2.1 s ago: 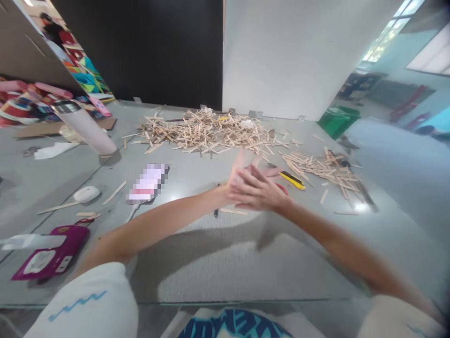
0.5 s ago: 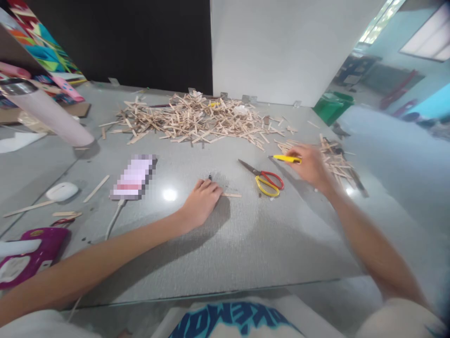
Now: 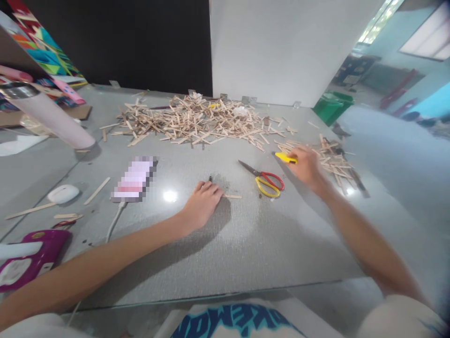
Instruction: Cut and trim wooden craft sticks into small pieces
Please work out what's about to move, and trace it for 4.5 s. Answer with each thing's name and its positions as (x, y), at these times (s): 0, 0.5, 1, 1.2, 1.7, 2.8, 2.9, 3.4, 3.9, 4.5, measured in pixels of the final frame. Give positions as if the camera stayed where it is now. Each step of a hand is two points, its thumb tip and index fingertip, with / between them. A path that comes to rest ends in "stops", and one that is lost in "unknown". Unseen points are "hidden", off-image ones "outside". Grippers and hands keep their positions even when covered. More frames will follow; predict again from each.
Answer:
yellow and black utility knife: (287, 158) (277, 160) (254, 176) (255, 168) (254, 165) (250, 178) (249, 179) (247, 178) (248, 182) (259, 173)
left hand: (219, 198)/(223, 200) (221, 184)/(229, 166) (263, 173)/(255, 154) (259, 169)/(251, 155) (259, 165)/(249, 163) (250, 187)/(247, 182) (249, 187)/(247, 182) (247, 186)/(247, 185) (247, 194)/(249, 193) (220, 185)/(226, 183)
right hand: (288, 156)/(287, 157) (280, 154)/(284, 150) (281, 146)/(279, 158) (277, 156)/(278, 169) (253, 169)/(258, 186) (246, 170)/(252, 187) (244, 174)/(251, 188) (241, 182)/(247, 192) (243, 172)/(255, 193) (245, 184)/(250, 183)

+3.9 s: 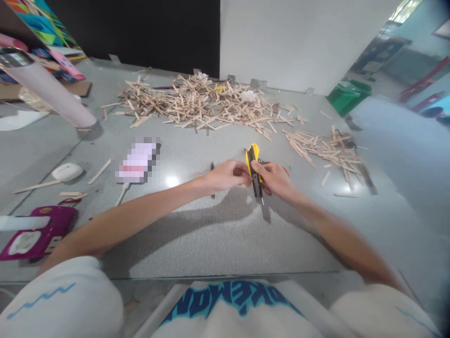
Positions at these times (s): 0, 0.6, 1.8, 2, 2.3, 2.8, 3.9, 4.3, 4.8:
yellow and black utility knife: (255, 170) (266, 163) (270, 184) stops
left hand: (251, 183)/(253, 182) (224, 172)/(230, 171) (231, 202)/(240, 190) (232, 203)/(240, 190) (232, 203)/(240, 190) (234, 206)/(246, 190) (230, 203)/(245, 193) (232, 205)/(247, 194) (231, 207)/(247, 194)
right hand: (249, 160)/(259, 183) (249, 173)/(255, 172) (245, 181)/(241, 182) (244, 181)/(241, 182) (245, 181)/(241, 182) (244, 182)/(242, 186) (245, 180)/(249, 190) (246, 180)/(249, 190) (244, 180)/(246, 187)

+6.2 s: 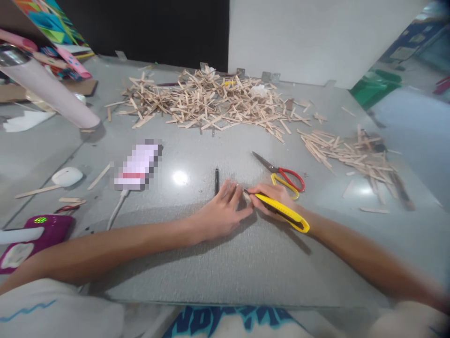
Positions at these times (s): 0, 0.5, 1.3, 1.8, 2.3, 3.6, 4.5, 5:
yellow and black utility knife: (279, 209) (280, 208) (282, 203) (286, 201) (287, 205) (294, 200) (285, 205) (284, 204)
left hand: (238, 218)/(250, 206) (239, 218)/(251, 207) (242, 221)/(256, 202) (238, 220)/(256, 200) (239, 223)/(256, 201) (228, 209)/(251, 203) (233, 211)/(253, 199) (233, 212)/(253, 199)
right hand: (251, 197)/(249, 198) (251, 196)/(248, 197) (253, 191)/(255, 200) (255, 191)/(260, 201) (258, 193)/(255, 200) (264, 183)/(264, 192) (257, 191)/(256, 196) (257, 191)/(255, 196)

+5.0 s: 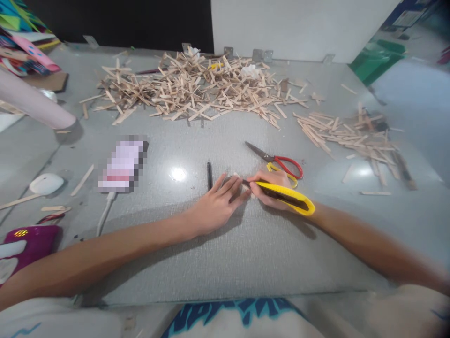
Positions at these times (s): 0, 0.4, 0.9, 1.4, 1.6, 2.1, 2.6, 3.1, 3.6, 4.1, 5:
yellow and black utility knife: (281, 195) (280, 195) (281, 195) (282, 197) (283, 197) (266, 168) (282, 178) (262, 197) (259, 200) (263, 201) (270, 202)
wooden craft stick: hidden hidden (247, 190) (247, 190) (247, 190) (242, 188) (242, 196) (234, 195) (230, 180) (238, 189) (244, 195)
left hand: (230, 205)/(250, 191) (230, 205)/(250, 191) (236, 207)/(255, 194) (234, 205)/(254, 193) (232, 204)/(255, 192) (225, 199)/(247, 190) (219, 198)/(238, 189) (224, 188)/(224, 195) (218, 182)/(223, 183) (230, 194)/(225, 201) (231, 197)/(228, 208)
right hand: (252, 183)/(250, 188) (251, 183)/(250, 188) (251, 182)/(253, 190) (252, 184)/(260, 194) (252, 185)/(255, 193) (247, 177)/(253, 176) (265, 181)/(277, 189) (273, 194)/(270, 196) (265, 207)/(259, 199) unknown

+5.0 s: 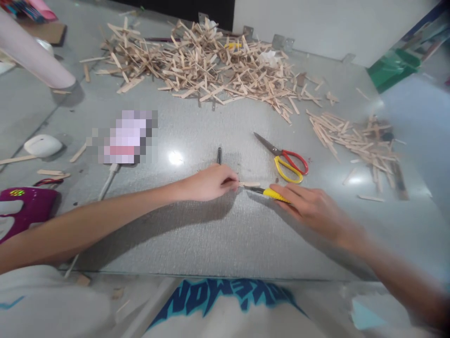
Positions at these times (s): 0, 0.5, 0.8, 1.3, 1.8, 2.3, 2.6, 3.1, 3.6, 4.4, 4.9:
yellow and black utility knife: (274, 194) (270, 193) (265, 193) (265, 192) (276, 183) (272, 190) (268, 193) (263, 197) (267, 191) (269, 193) (283, 197)
wooden craft stick: (249, 184) (249, 185) (248, 186) (248, 187) (241, 159) (241, 163) (239, 166) (240, 167) (239, 167) (240, 168) (245, 178)
left hand: (236, 185)/(232, 195) (233, 184)/(229, 196) (229, 185)/(227, 195) (231, 186)/(226, 195) (240, 160)/(241, 168) (246, 181)/(246, 155) (244, 186)/(244, 159) (243, 187)/(244, 160) (242, 187)/(244, 161) (243, 188)/(244, 161) (256, 192)/(250, 174)
right hand: (277, 201)/(266, 191) (272, 198)/(269, 194) (277, 192)/(271, 193) (272, 197)/(271, 196) (271, 190)/(273, 193) (265, 202)/(276, 208) (259, 207)/(268, 209) (258, 205)/(268, 208) (259, 202)/(270, 205) (259, 203)/(271, 204) (278, 204)/(278, 207)

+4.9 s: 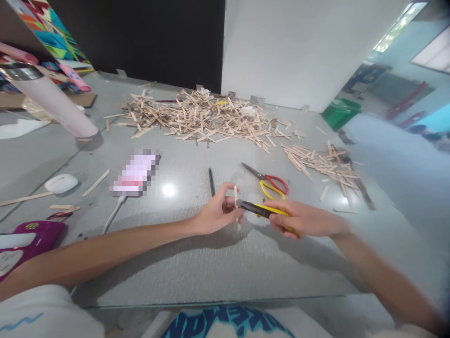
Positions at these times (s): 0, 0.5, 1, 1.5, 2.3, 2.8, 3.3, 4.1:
yellow and black utility knife: (267, 212) (272, 217) (328, 193) (267, 200) (254, 197) stops
wooden craft stick: (236, 199) (241, 215) (235, 201) (237, 201) (246, 205) (247, 203) (245, 206) (237, 215)
left hand: (246, 210)/(240, 196) (254, 222)/(238, 207) (248, 210)/(242, 192) (249, 212)/(245, 192) (249, 216)/(243, 212) (242, 205)/(244, 208) (241, 208)/(240, 213) (241, 205)/(239, 209)
right hand: (263, 218)/(266, 222) (264, 219)/(272, 227) (321, 189)/(321, 197) (267, 201)/(264, 196) (247, 199)/(245, 202) (251, 200)/(248, 202) (250, 202)/(245, 204) (247, 209)/(242, 212)

